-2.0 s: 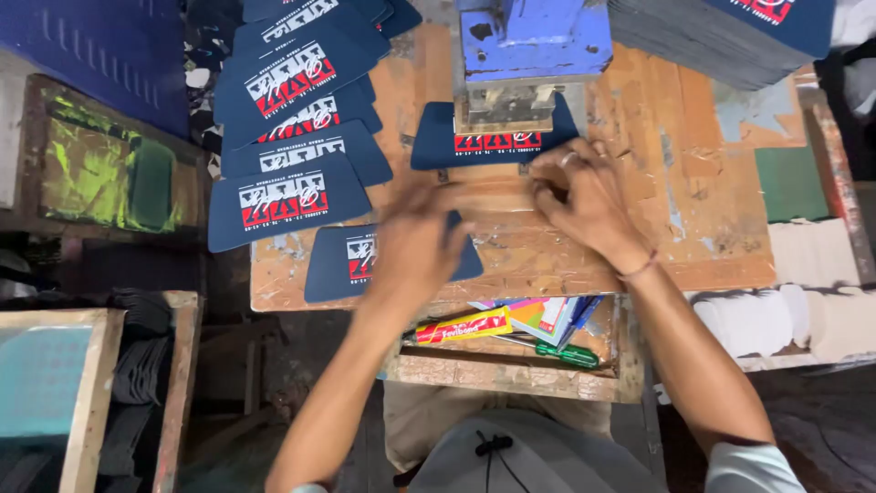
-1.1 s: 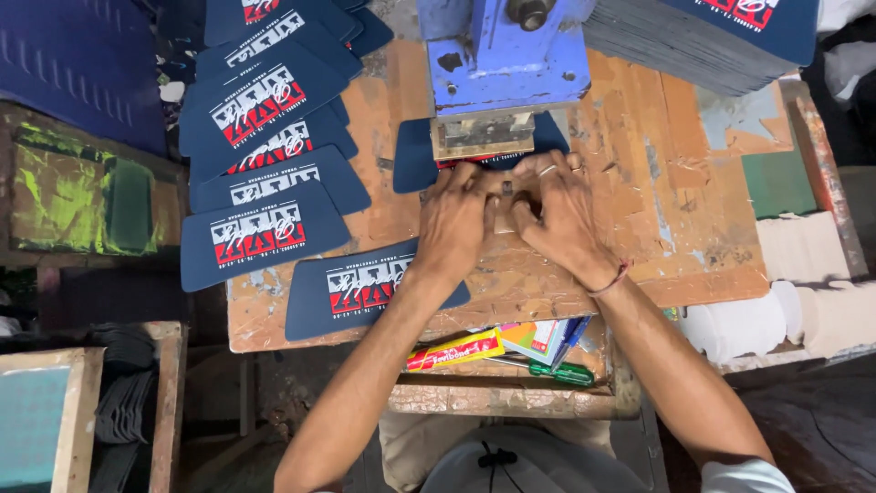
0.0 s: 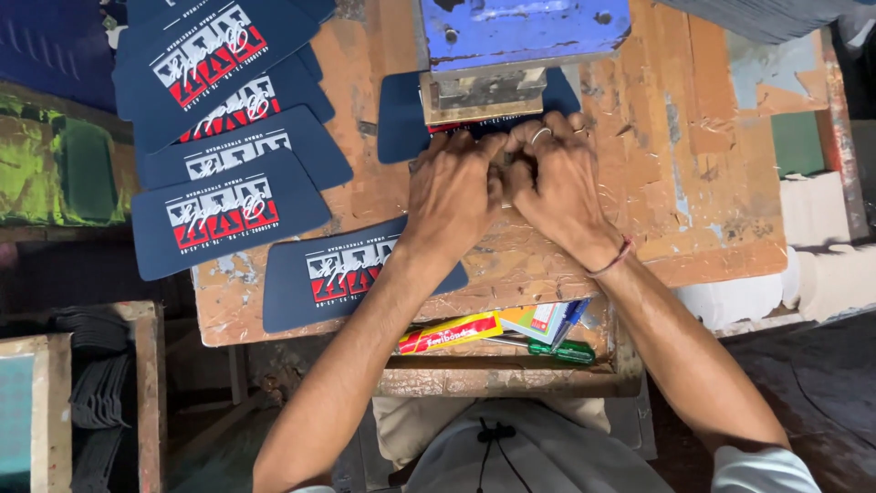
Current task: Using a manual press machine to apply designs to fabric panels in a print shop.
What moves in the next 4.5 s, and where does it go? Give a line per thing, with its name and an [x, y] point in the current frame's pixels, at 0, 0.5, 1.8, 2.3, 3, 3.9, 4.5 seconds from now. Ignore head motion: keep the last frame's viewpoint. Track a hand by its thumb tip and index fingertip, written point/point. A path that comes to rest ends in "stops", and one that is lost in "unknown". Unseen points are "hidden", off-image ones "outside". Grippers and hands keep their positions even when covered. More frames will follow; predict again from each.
navy printed fabric panel: [356, 271] [356, 271] [363, 282] [206, 109] [204, 124] stops
navy printed fabric panel: [479, 125] [478, 123] [468, 129] [468, 129] [468, 129] [410, 251] [357, 301]
navy printed fabric panel: hidden hidden hidden hidden [629, 184] [666, 186] [481, 131]
left hand: [488, 177]/[501, 138] [488, 178]/[495, 147] [381, 280]/[370, 258] [202, 92]/[186, 49] [389, 262]/[358, 213] [347, 252]/[327, 241] [305, 299]/[302, 270]
right hand: [526, 166]/[516, 152] [533, 158]/[515, 150] [425, 240]/[426, 168] [503, 294]/[499, 241] [657, 233]/[664, 223] [564, 272]/[596, 202] [403, 230]/[411, 165]

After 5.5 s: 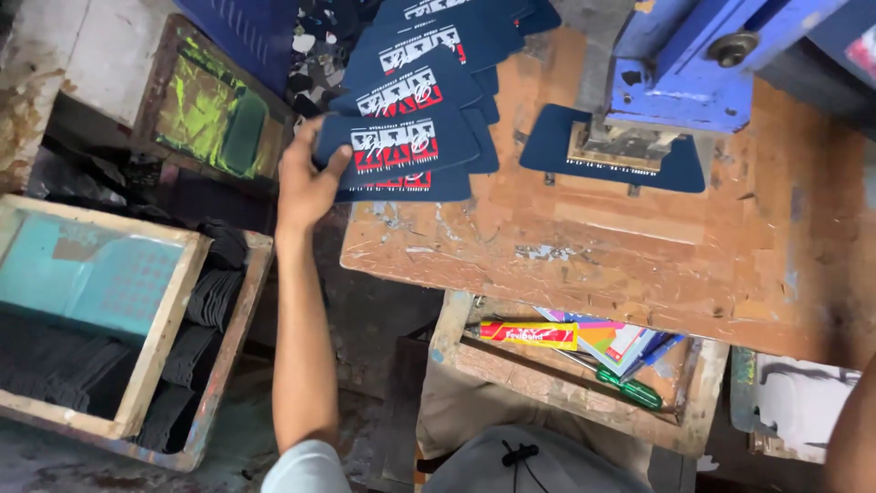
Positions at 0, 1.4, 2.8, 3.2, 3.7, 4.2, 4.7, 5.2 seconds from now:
navy printed fabric panel: [613, 156] [485, 270] outside outside stops
navy printed fabric panel: hidden [639, 158] [611, 159] [611, 159] [634, 154] [501, 239] [503, 239] [446, 141]
navy printed fabric panel: hidden outside outside [822, 262] [836, 259] [817, 251] [815, 262] [817, 247]
left hand: [349, 150]/[335, 123] [450, 262]/[446, 243] outside [493, 169]/[469, 105] [579, 130]/[547, 136] [439, 228]/[438, 216] [438, 225]/[440, 218] [371, 136]/[371, 123]
right hand: [806, 296]/[811, 282] [557, 220]/[585, 163] outside [828, 324]/[850, 313] [790, 284]/[816, 267] [792, 284]/[806, 267] [796, 295]/[815, 263] [806, 288]/[827, 279]

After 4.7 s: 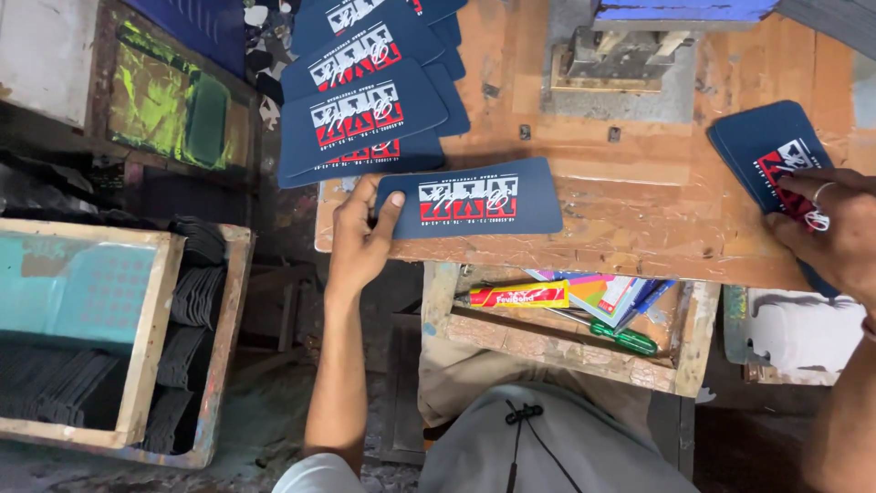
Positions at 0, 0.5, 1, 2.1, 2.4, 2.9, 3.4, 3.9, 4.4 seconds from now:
navy printed fabric panel: [468, 200] [394, 103] outside outside stops
navy printed fabric panel: [786, 181] [787, 165] [805, 179] [583, 92] [587, 102] [584, 98] [584, 98] [583, 94] [463, 220]
navy printed fabric panel: hidden hidden [802, 184] [802, 184] [802, 184] [802, 184] [768, 164] [703, 181] [752, 145]
left hand: [399, 194]/[401, 186] [312, 108]/[309, 94] outside [468, 112]/[494, 89] [469, 115]/[495, 92] [463, 197]/[461, 175] [470, 201]/[460, 180] [511, 77]/[475, 44] [408, 212]/[386, 211]
right hand: [770, 218]/[786, 183] [779, 209]/[800, 197] [843, 223]/[837, 225] [511, 182]/[529, 122] [520, 182]/[538, 132] [590, 248]/[597, 203] [734, 204]/[745, 195] [655, 211]/[669, 196] [625, 207]/[673, 144]

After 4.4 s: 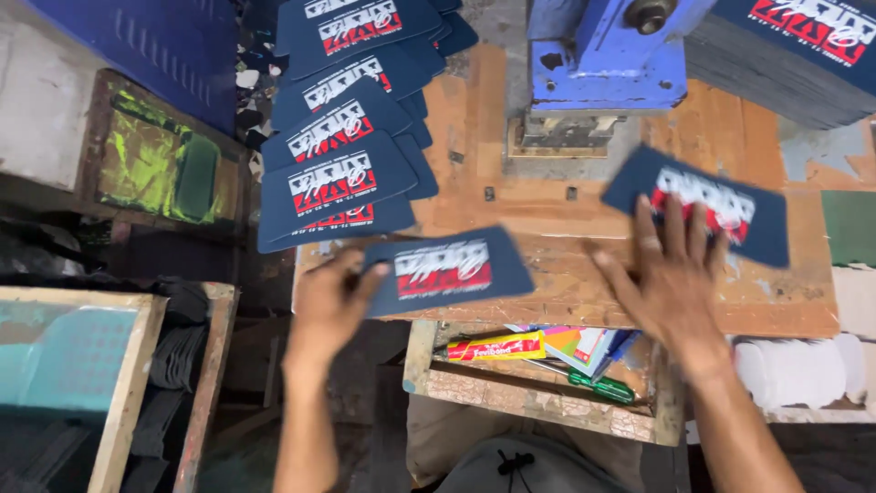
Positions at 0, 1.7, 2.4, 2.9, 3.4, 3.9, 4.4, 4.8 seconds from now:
navy printed fabric panel: [443, 271] [356, 50] stops
navy printed fabric panel: [699, 207] [536, 161] [555, 153] [425, 291] [426, 285] [350, 163] [340, 86] [340, 86]
navy printed fabric panel: [814, 23] [766, 118] [645, 249] [584, 166] [538, 167] [538, 167] [538, 167] [536, 159]
navy printed fabric panel: hidden [744, 33] [744, 33] [744, 33] [744, 33] [744, 33] [744, 33] [635, 244]
left hand: [390, 264]/[370, 262] [370, 145]/[342, 106] [495, 151]/[469, 160] [384, 280]/[382, 259] [385, 276]/[384, 269] [306, 161]/[306, 151] [389, 188]/[359, 151] [463, 159]/[430, 114]
right hand: [595, 258]/[636, 200] [784, 274]/[792, 266] [594, 288]/[616, 255] [528, 230]/[545, 172] [491, 257]/[500, 203] [578, 288]/[578, 245] unknown

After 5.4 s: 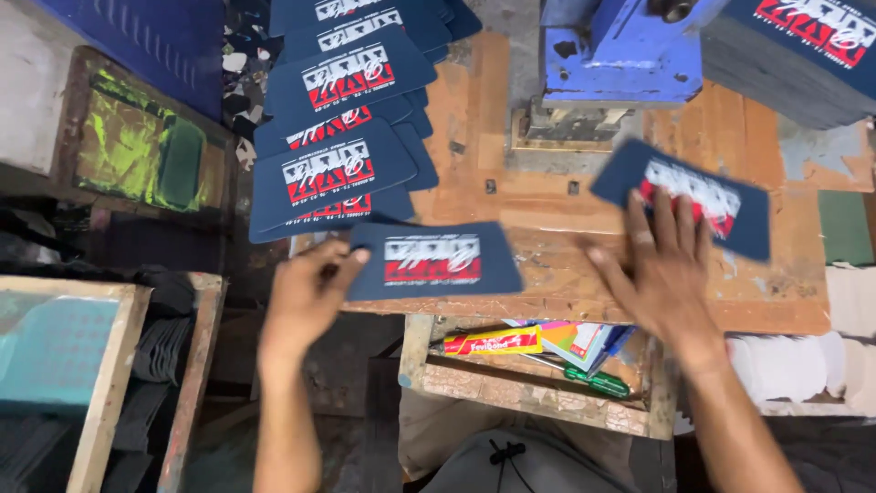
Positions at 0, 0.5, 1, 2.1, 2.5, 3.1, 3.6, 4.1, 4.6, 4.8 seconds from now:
navy printed fabric panel: [431, 260] [427, 275] [415, 253] [336, 84] [336, 84] [336, 84] [336, 84] [336, 84] hidden hidden
navy printed fabric panel: [686, 197] [546, 160] [561, 151] [557, 149] [529, 194] [426, 262] [432, 262] [418, 263] [336, 82] [340, 88]
navy printed fabric panel: [814, 27] [814, 27] hidden [743, 205] [818, 175] [657, 123] [643, 136] [675, 201] [548, 146] [552, 150]
left hand: [378, 255]/[367, 259] [384, 267]/[382, 264] [366, 244]/[364, 235] [482, 137]/[457, 110] [475, 189]/[460, 183] [390, 262]/[390, 238] [393, 266]/[399, 240] [377, 268]/[380, 252] [300, 84]/[283, 45] [313, 97]/[265, 32]
right hand: [589, 254]/[628, 197] [483, 240]/[497, 182] [782, 108]/[838, 49] [737, 230]/[749, 220] [782, 263]/[778, 255] [535, 203]/[558, 157] [619, 208]/[619, 176] [612, 281]/[633, 224] [478, 221]/[494, 166] [470, 222]/[491, 167]

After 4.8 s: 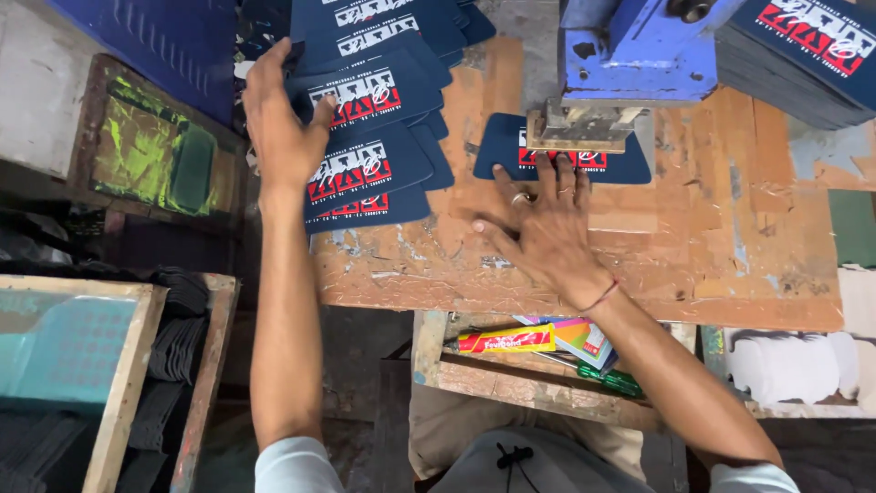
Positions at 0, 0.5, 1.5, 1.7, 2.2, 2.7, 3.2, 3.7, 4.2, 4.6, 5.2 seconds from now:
navy printed fabric panel: [563, 155] [559, 157] [559, 157] [559, 157] [528, 226] [458, 272] [384, 219] [352, 139] stops
navy printed fabric panel: [817, 32] [817, 32] [769, 188] [685, 240] [712, 234] [564, 156] [559, 159] [559, 159] [559, 159] [546, 192] [456, 271]
navy printed fabric panel: hidden hidden [755, 200] [755, 200] [755, 200] [755, 200] [755, 200] [693, 243] [668, 238] [690, 240] [565, 159]
left hand: [330, 105]/[285, 43] [424, 246]/[425, 244] [456, 237]/[440, 213] [466, 202]/[432, 157] [470, 227]/[454, 219] [410, 265]/[408, 259] [334, 222]/[321, 202] [381, 213]/[365, 190] [477, 179]/[439, 133] [492, 200]/[474, 203] [408, 267]/[410, 262]
right hand: [482, 226]/[502, 172] [581, 278]/[584, 229] [763, 242]/[780, 242] [702, 274]/[714, 259] [610, 273]/[660, 220] [493, 230]/[506, 176] [661, 246]/[681, 215] [698, 268]/[704, 262] [625, 264]/[643, 248] [604, 292]/[643, 236] [496, 233]/[511, 178]

